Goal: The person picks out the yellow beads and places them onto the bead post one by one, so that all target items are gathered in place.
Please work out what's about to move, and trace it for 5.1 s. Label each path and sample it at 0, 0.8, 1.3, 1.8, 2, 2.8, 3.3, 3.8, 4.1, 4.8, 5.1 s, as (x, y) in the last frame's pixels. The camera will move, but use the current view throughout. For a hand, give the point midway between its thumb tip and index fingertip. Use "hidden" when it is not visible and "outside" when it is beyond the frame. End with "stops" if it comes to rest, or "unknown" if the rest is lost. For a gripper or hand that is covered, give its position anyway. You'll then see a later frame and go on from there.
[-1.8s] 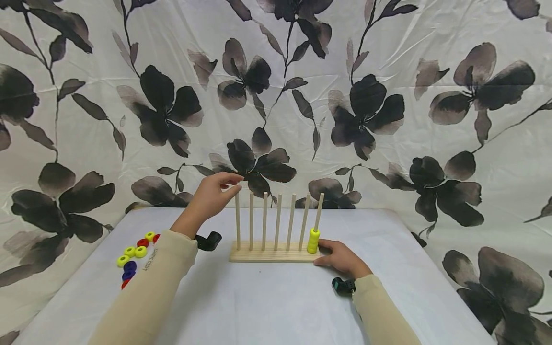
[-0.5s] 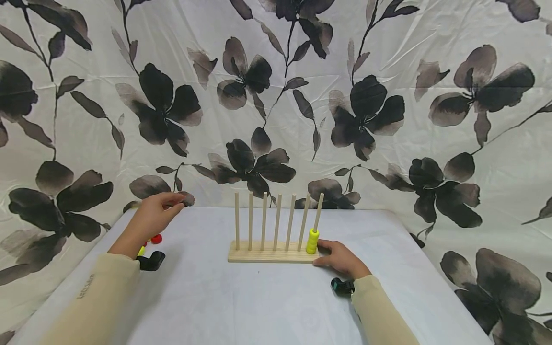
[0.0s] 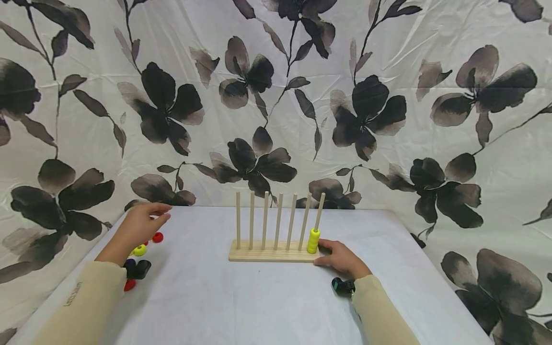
yellow ring bead: (140, 250) (140, 250) (140, 250) (141, 250) (142, 249) (144, 249) (143, 249) (148, 242) (151, 239) (158, 238) (166, 238)
left hand: (167, 212) (152, 225) (147, 233) (143, 240) (141, 243) (138, 249) (137, 253) (142, 243) (146, 238) (153, 237) (162, 237)

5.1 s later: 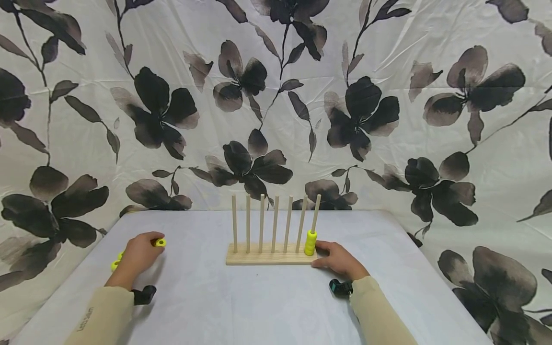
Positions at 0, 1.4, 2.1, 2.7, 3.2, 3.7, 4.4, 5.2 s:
yellow ring bead: (160, 242) (196, 241) (213, 244) (230, 238) (249, 232) (262, 226) (283, 218) (299, 204)
left hand: (157, 242) (192, 241) (210, 242) (226, 236) (244, 230) (256, 224) (277, 217) (292, 203)

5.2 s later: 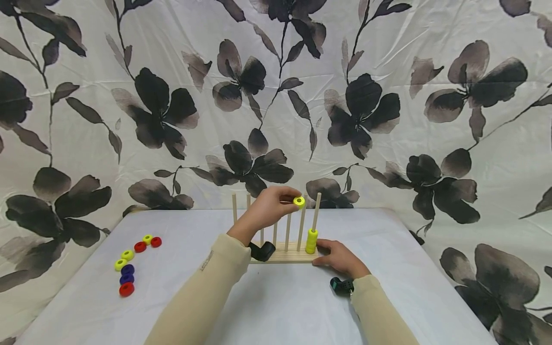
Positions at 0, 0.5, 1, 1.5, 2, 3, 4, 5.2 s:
yellow ring bead: (299, 202) (306, 192) (310, 187) (316, 186) (318, 189) (321, 192) (314, 228) (314, 228)
left hand: (292, 202) (299, 192) (302, 186) (308, 185) (310, 187) (312, 191) (304, 186) (253, 185)

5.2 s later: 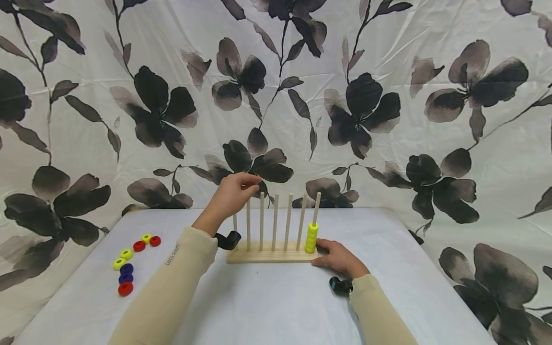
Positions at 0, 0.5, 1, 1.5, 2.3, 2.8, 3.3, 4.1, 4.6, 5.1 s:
left hand: (253, 184) (226, 186) (201, 195) (174, 209) (138, 225) (125, 239) (118, 250) (118, 261) (115, 263) (115, 266)

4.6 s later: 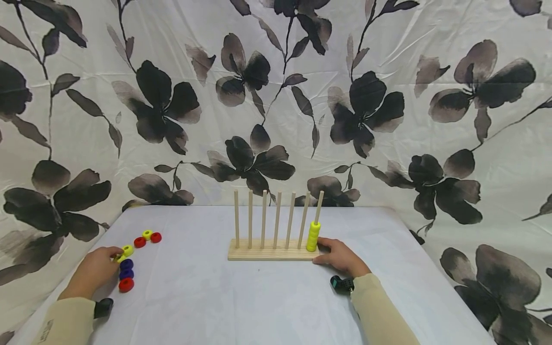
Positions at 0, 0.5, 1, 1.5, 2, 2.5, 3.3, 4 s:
yellow ring bead: (122, 259) (120, 260) (116, 258) (125, 249) (142, 240) (158, 235) (194, 224) (212, 222)
left hand: (115, 260) (115, 262) (114, 259) (121, 248) (138, 239) (154, 233) (190, 223) (207, 219)

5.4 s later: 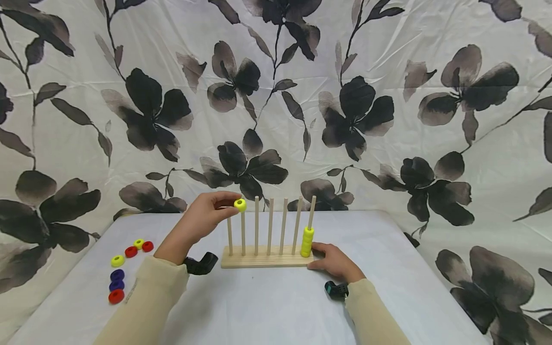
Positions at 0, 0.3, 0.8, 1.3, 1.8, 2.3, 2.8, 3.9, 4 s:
yellow ring bead: (240, 204) (248, 200) (259, 195) (276, 189) (291, 189) (302, 189) (309, 192) (315, 194) (315, 195)
left hand: (233, 204) (241, 198) (254, 192) (269, 189) (283, 187) (294, 187) (301, 190) (306, 193) (306, 194)

